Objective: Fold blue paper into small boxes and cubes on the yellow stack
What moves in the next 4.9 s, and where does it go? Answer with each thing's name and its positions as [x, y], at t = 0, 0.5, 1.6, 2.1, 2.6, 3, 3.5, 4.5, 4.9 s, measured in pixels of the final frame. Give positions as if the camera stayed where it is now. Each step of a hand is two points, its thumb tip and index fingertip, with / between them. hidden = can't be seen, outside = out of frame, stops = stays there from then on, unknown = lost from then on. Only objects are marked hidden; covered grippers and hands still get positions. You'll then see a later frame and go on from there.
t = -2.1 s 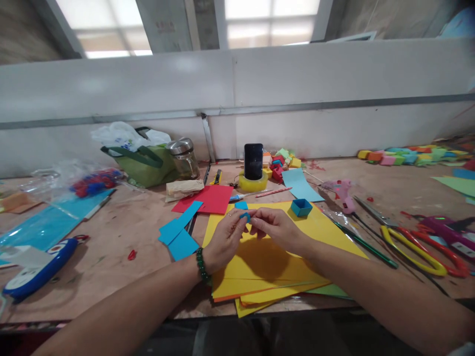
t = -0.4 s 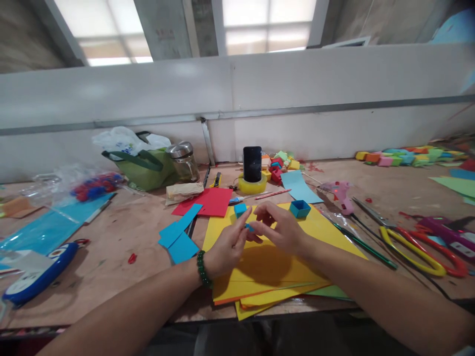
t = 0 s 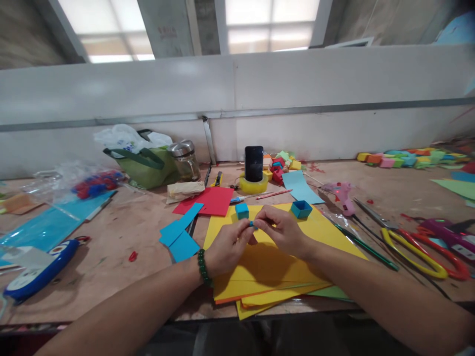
small pleated blue paper strip: [252, 224] [255, 229] hidden [262, 217] [262, 217] [262, 217] hidden hidden hidden
blue paper sheet: [184, 248] [184, 248] [184, 248] [184, 248] [186, 240] [242, 257] [254, 207] [256, 210] [256, 212]
left hand: [248, 226]/[253, 232] [246, 222]/[250, 248] [246, 213]/[251, 226] [207, 178]/[203, 177] [175, 252]/[180, 244] [233, 282]/[244, 276] [239, 184]/[237, 198] [254, 206]/[252, 208] [254, 206]/[253, 209]
right hand: [247, 218]/[252, 228] [249, 220]/[252, 231] [251, 213]/[252, 217] [263, 205]/[252, 200] [260, 208]/[247, 207] [250, 261]/[232, 261] [261, 218]/[248, 221] [254, 211]/[263, 219] [253, 213]/[267, 220]

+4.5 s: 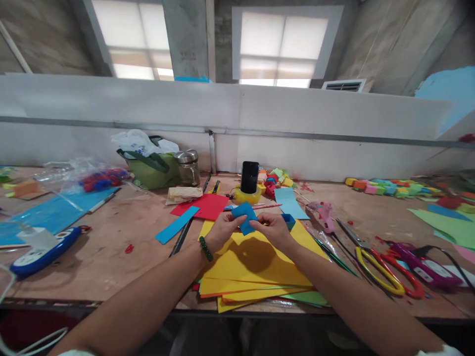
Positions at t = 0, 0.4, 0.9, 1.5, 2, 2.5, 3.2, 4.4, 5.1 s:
blue paper sheet: [245, 218] [245, 219] [244, 221] [245, 221] [245, 223] [244, 219] [243, 229] [252, 264] [253, 269]
green craft knife: [335, 257] [335, 257] [335, 257] [335, 257] [335, 257] [335, 257] [335, 257] [356, 272] [324, 258]
left hand: [242, 213]/[242, 216] [242, 214]/[242, 217] [244, 218]/[241, 219] [244, 219]/[241, 220] [244, 220]/[241, 221] [242, 214]/[240, 217] [245, 219]/[238, 221] [251, 252]/[254, 239] [247, 271]/[239, 250]
right hand: [243, 219]/[251, 227] [242, 221]/[253, 229] [243, 223]/[254, 229] [244, 223]/[253, 230] [243, 224]/[255, 230] [242, 220]/[252, 212] [244, 224]/[249, 212] [304, 240]/[305, 239] [334, 268]/[329, 268]

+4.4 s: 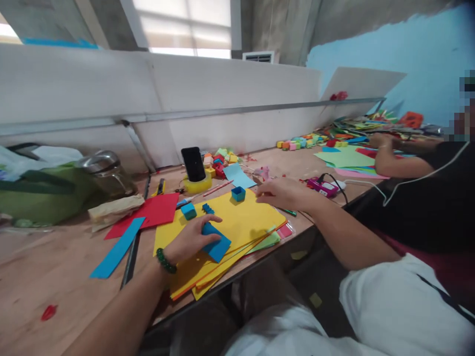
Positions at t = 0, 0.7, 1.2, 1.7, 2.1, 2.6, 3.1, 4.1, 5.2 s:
blue paper sheet: [216, 243] [218, 246] [218, 248] [218, 248] [218, 247] [217, 247] [223, 253] [225, 252] [218, 246]
green craft knife: [286, 210] [268, 210] [246, 234] [245, 235] [243, 234] [243, 233] [247, 242] [246, 250] [277, 203]
left hand: [213, 234]/[213, 221] [214, 251]/[203, 237] [211, 254]/[204, 237] [209, 254]/[210, 236] [208, 254]/[213, 238] [208, 253]/[216, 223] [218, 239]/[221, 222] [219, 239]/[222, 222] [213, 249]/[205, 224]
right hand: [251, 203]/[253, 202] [275, 213]/[272, 215] [252, 234]/[246, 230] [251, 229]/[246, 230] [247, 228]/[242, 229] [246, 228]/[241, 229] [249, 236]/[243, 237] [247, 244]/[242, 249] [281, 204]/[276, 199]

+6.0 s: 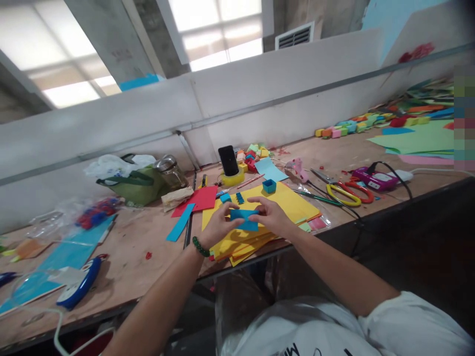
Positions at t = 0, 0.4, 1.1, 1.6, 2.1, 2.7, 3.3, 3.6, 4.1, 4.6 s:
blue paper sheet: [244, 220] [244, 224] [253, 219] [255, 213] stops
small blue paper offcut: hidden hidden [216, 221] [177, 241] stops
left hand: [239, 219]/[233, 211] [230, 218]/[223, 226] [207, 216]/[200, 224] [229, 227]/[228, 211] [243, 220]/[246, 225] [241, 216]/[240, 216] [240, 215]/[243, 216] [240, 215]/[242, 216] [245, 222]/[246, 222] [242, 222]/[240, 217]
right hand: [242, 217]/[239, 201] [248, 211]/[245, 199] [252, 210]/[249, 198] [255, 207]/[254, 194] [257, 222]/[250, 217] [257, 215]/[259, 215] [258, 213]/[262, 216] [258, 212]/[263, 215] [256, 219]/[258, 221] [268, 217]/[267, 221]

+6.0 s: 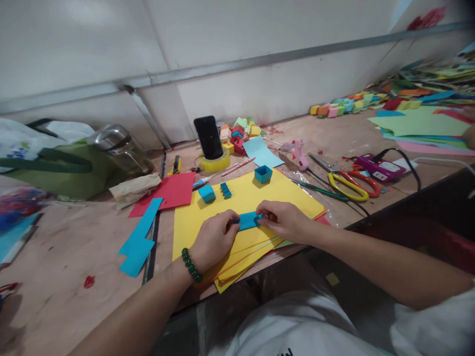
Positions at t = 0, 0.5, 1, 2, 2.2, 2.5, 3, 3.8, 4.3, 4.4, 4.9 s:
blue paper sheet: [249, 221] [248, 221] [249, 222] [249, 221] [248, 220] [249, 220] [247, 206] [244, 225] [246, 220] stops
left hand: [229, 223]/[232, 222] [229, 224]/[232, 219] [231, 227]/[230, 234] [227, 226]/[232, 225] [233, 231]/[239, 230] [226, 239]/[226, 244] [230, 213]/[223, 191] [241, 233]/[238, 227] [231, 224]/[232, 230] stops
right hand: [254, 218]/[252, 218] [254, 219]/[251, 219] [254, 222]/[258, 228] [253, 218]/[253, 216] [252, 224]/[250, 227] [266, 221]/[263, 229] [247, 216]/[244, 219] [247, 224]/[245, 226] [245, 216]/[249, 220] stops

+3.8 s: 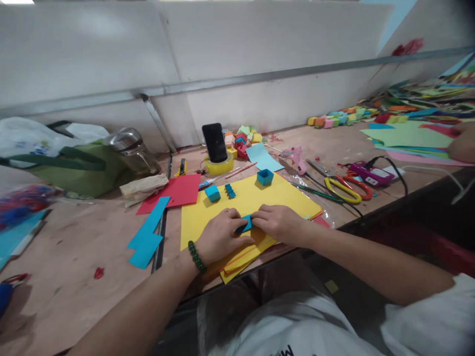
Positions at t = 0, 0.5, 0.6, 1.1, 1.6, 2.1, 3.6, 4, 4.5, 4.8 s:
blue paper sheet: [246, 223] [249, 219] [249, 220] [248, 221] [248, 219] [249, 218] [232, 188] [232, 192] [232, 186] [231, 181]
left hand: [244, 230]/[241, 225] [234, 222]/[235, 227] [234, 221]/[235, 226] [231, 221]/[234, 224] [233, 226]/[236, 228] [234, 219]/[233, 226] [233, 184]/[235, 190] [227, 183]/[232, 188] [228, 186]/[231, 193] [232, 189]/[231, 195]
right hand: [250, 223]/[248, 224] [248, 215]/[251, 219] [247, 214]/[251, 218] [249, 214]/[252, 217] [252, 220]/[251, 222] [250, 216]/[252, 216] [218, 182]/[217, 170] [222, 173]/[223, 166] [219, 185]/[219, 171] [219, 183]/[220, 170]

